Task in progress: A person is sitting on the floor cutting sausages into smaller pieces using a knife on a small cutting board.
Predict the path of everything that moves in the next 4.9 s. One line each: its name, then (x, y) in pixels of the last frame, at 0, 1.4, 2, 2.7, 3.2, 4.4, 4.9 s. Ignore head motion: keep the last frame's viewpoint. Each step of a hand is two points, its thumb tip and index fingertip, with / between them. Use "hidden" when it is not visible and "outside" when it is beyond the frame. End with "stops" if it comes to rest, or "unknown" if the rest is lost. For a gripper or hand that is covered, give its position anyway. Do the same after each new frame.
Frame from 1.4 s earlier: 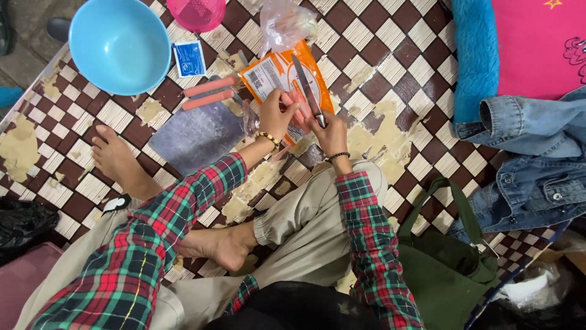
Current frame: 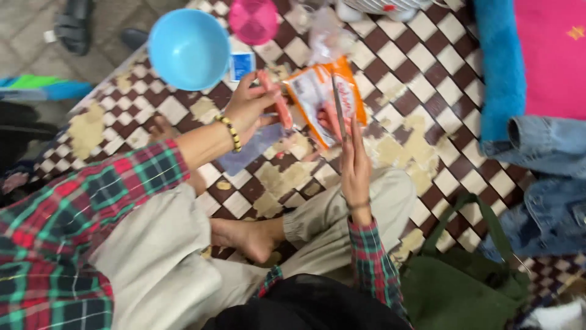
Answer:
kitchen knife: (341, 115) (271, 172) (258, 169) (256, 125) (244, 124) (226, 117) (245, 106)
pink sausage: (277, 101) (226, 135) (197, 116) (205, 121) (217, 131) (226, 134) (232, 132)
left hand: (281, 90)/(261, 72) (225, 124)/(216, 120) (198, 112)/(164, 91) (209, 118)/(179, 98) (218, 125)/(190, 102) (232, 125)/(223, 85) (234, 117)/(233, 90)
right hand: (348, 143)/(349, 120) (290, 194)/(283, 176) (277, 196)/(270, 172) (269, 161)/(266, 138) (235, 163)/(254, 132) (242, 149)/(237, 125) (241, 144)/(247, 116)

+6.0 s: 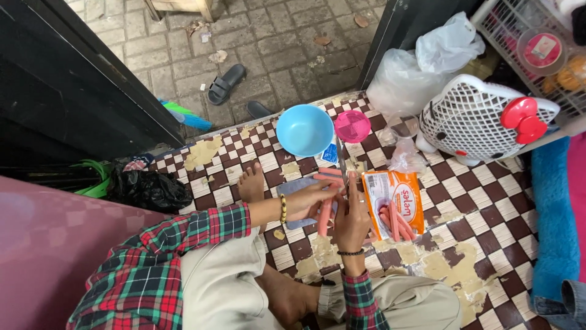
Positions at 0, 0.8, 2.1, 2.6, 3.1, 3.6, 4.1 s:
kitchen knife: (344, 174) (398, 189) (447, 202) (423, 209) (406, 215) (386, 207) (355, 186)
pink sausage: (326, 211) (318, 219) (336, 171) stops
pink sausage: hidden hidden hidden (391, 213) (388, 211) (364, 205) (345, 211)
clear sausage casing: hidden (363, 205) (389, 252) stops
left hand: (336, 188)/(340, 183) (310, 228)/(312, 217) (326, 175)/(336, 166) (286, 212)/(309, 205) (291, 219)/(322, 207) (325, 197)/(329, 177) (335, 205)/(341, 199)
right hand: (339, 193)/(352, 176) (391, 200)/(408, 189) (429, 217)/(458, 211) (400, 218)/(437, 214) (385, 224)/(421, 213) (369, 223)/(393, 211) (345, 212)/(376, 180)

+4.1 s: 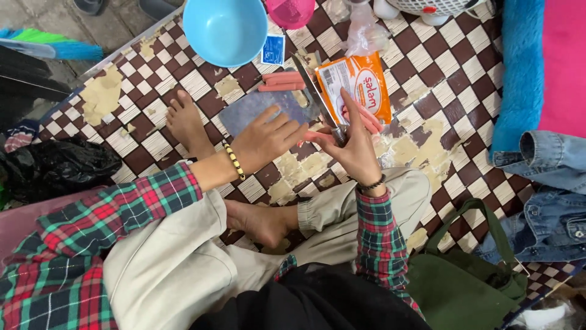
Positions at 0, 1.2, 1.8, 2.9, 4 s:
kitchen knife: (319, 103) (318, 135) (328, 141) (323, 137) (326, 135)
pink sausage: (313, 137) (272, 98) (264, 126) (265, 115) (263, 81)
left hand: (300, 132)/(306, 123) (277, 115)/(272, 94) (267, 117)/(264, 118) (240, 119)/(233, 108) (270, 87)/(265, 85)
right hand: (314, 138)/(344, 87) (333, 164)/(330, 140) (327, 150)/(335, 132) (325, 145)/(343, 126) (335, 156)/(350, 130)

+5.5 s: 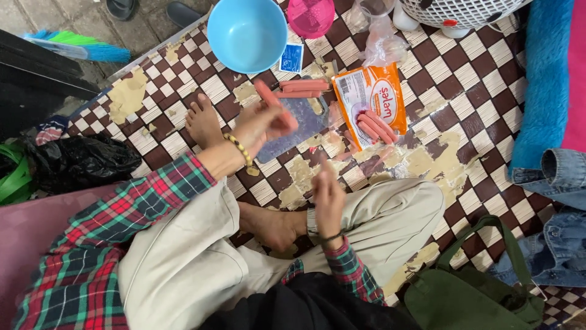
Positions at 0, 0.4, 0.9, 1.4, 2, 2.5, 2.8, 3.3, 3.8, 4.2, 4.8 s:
kitchen knife: (322, 165) (315, 154) (310, 153) (309, 147) (308, 155) (309, 154) (306, 154) (306, 151) (336, 113) (321, 114) (350, 100)
pink sausage: (276, 105) (273, 103) (271, 105) (265, 101) (265, 102) (268, 106) (269, 108) (262, 99) (278, 113) (284, 113) (295, 129)
left hand: (284, 110)/(278, 111) (280, 103)/(272, 106) (279, 104)/(272, 107) (277, 102)/(270, 101) (275, 100)/(265, 102) (276, 101)/(268, 106) (278, 104)/(271, 108) (275, 101)/(266, 96) (288, 118)/(281, 111) (291, 122)/(288, 110) (298, 140)/(296, 109)
right hand: (325, 173)/(322, 155) (328, 178)/(327, 158) (323, 179)/(323, 157) (320, 176)/(322, 154) (322, 182)/(321, 159) (322, 181)/(322, 158) (316, 181)/(316, 160) (317, 179)/(318, 155) (311, 147)/(341, 116) (304, 147)/(329, 119) (328, 135)/(344, 113)

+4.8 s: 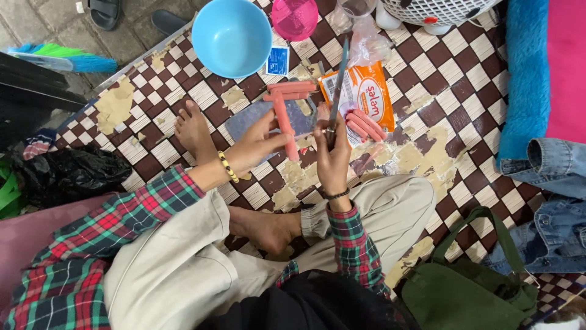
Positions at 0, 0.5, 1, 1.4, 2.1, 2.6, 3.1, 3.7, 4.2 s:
kitchen knife: (337, 94) (320, 107) (304, 114) (303, 122) (303, 117) (300, 119) (301, 119) (303, 119) (297, 127)
pink sausage: (285, 126) (279, 116) (272, 122) (275, 128) (280, 138) (275, 134) (276, 137) (276, 139) (278, 147)
left hand: (288, 137)/(285, 106) (283, 121)/(276, 89) (271, 106)/(268, 95) (276, 111)/(273, 83) (279, 127)/(285, 102) (279, 120)/(279, 94) (283, 126)/(283, 97) (284, 128)/(283, 100) (283, 134)/(291, 105)
right hand: (318, 131)/(332, 108) (291, 150)/(317, 120) (291, 154)/(305, 126) (293, 147)/(306, 123) (296, 147)/(304, 127) (278, 167)/(305, 122) (279, 158)/(314, 113) (277, 159)/(312, 118) (288, 146)/(315, 118)

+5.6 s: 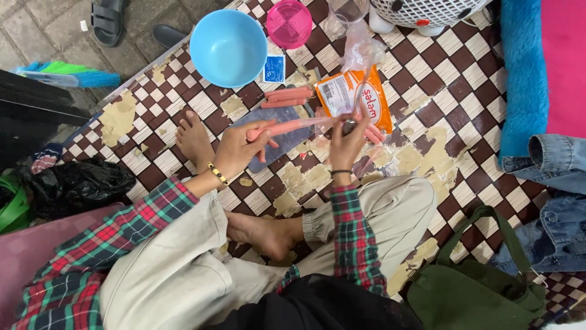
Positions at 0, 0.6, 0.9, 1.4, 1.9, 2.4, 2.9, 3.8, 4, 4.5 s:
kitchen knife: (360, 96) (298, 98) (292, 98) (344, 94) (356, 117) (351, 121) (381, 115) (394, 119) (389, 107) (331, 107)
pink sausage: (277, 129) (273, 137) (272, 138) (280, 131) (244, 101) (286, 106) (292, 100) stops
pink sausage: hidden hidden hidden hidden hidden hidden (363, 117) (364, 121) (357, 124) (281, 115)
clear sausage casing: (320, 121) (292, 133) (287, 131) (317, 123) (327, 145) (325, 138) (325, 138) (325, 138) (325, 138) hidden
left hand: (266, 135)/(274, 121) (269, 145)/(268, 134) (270, 146)/(270, 137) (265, 137)/(274, 124) (236, 109)/(234, 102) (275, 116)/(276, 109) (278, 113)/(279, 96) (278, 163)/(284, 153) (288, 153)/(294, 147) (281, 116)/(281, 108)
right hand: (339, 120)/(362, 103) (283, 134)/(309, 101) (275, 139)/(304, 104) (321, 128)/(343, 107) (340, 135)/(359, 117) (339, 135)/(355, 115) (363, 134)/(390, 118) (374, 133)/(405, 108) (365, 133)/(392, 118) (326, 142)/(335, 126)

